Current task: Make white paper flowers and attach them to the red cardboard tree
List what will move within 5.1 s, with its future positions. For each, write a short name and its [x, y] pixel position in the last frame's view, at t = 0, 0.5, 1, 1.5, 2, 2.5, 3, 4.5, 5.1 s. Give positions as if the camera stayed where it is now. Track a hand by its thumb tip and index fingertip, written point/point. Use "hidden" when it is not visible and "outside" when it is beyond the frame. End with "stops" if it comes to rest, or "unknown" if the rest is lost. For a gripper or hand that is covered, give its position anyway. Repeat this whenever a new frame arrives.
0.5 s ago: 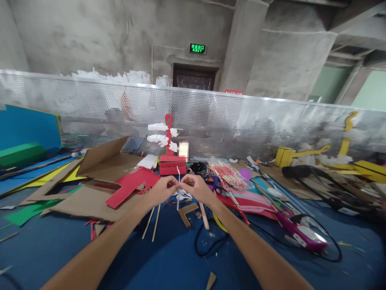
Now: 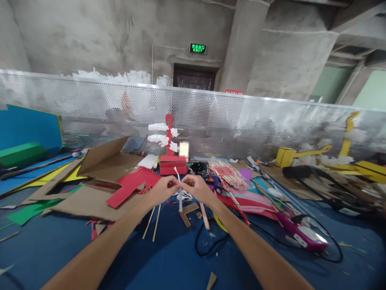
white paper strip: [180, 186] [180, 186] [180, 185] [180, 186] [180, 184] [180, 185] [181, 187] [187, 173] [174, 178]
white paper strip: hidden hidden hidden hidden hidden hidden hidden [152, 165] [172, 223]
left hand: [181, 185]/[179, 189] [182, 185]/[179, 188] [183, 186]/[179, 189] [182, 185]/[179, 188] [182, 186]/[178, 188] [182, 186]/[178, 188] [183, 187]/[179, 189] [152, 166]/[150, 165] [176, 178]/[174, 177]
right hand: [181, 185]/[182, 187] [182, 185]/[181, 187] [182, 184]/[181, 187] [181, 184]/[182, 186] [182, 184]/[182, 185] [182, 184]/[183, 185] [182, 185]/[182, 186] [191, 175]/[192, 176] [178, 193]/[176, 188]

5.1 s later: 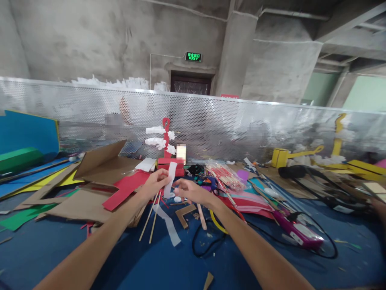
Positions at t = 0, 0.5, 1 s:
white paper strip: [170, 179] [177, 185] [180, 181]
left hand: [173, 179]/[170, 178] [179, 190]/[175, 188] [177, 184]/[175, 188]
right hand: [174, 193]/[172, 189] [177, 186]/[176, 186] [180, 183]/[183, 182]

